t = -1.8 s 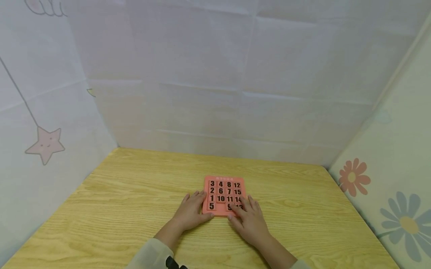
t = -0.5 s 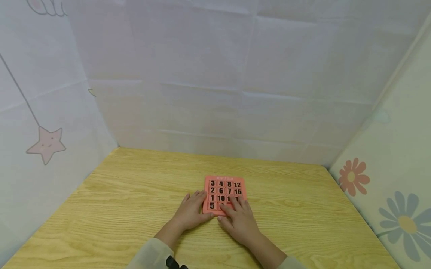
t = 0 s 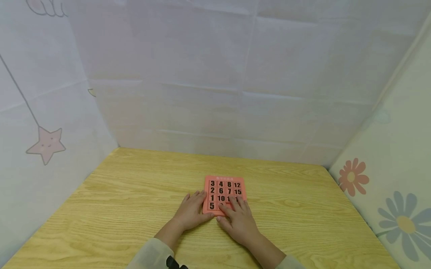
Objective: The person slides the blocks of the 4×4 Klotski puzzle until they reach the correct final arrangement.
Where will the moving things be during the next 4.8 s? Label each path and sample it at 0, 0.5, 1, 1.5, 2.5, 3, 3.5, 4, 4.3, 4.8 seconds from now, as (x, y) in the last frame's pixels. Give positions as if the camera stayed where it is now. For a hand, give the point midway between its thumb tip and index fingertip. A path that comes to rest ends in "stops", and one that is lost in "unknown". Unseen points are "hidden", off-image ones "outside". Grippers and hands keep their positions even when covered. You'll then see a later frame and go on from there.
right hand: (213, 210) (216, 208) (229, 208) (231, 210) (224, 211) unknown

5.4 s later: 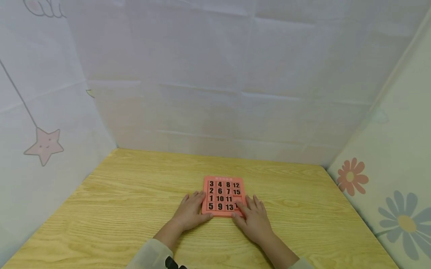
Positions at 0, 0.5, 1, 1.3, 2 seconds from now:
right hand: (229, 208) (229, 209) (230, 207) (232, 201) (228, 195)

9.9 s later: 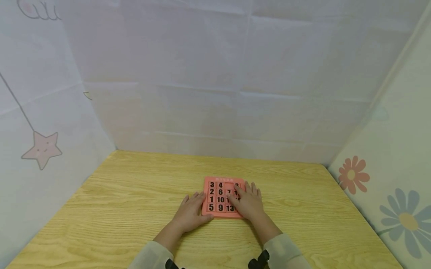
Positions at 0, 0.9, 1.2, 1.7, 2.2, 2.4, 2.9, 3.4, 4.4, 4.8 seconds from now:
right hand: (226, 190) (211, 189) (208, 189) unknown

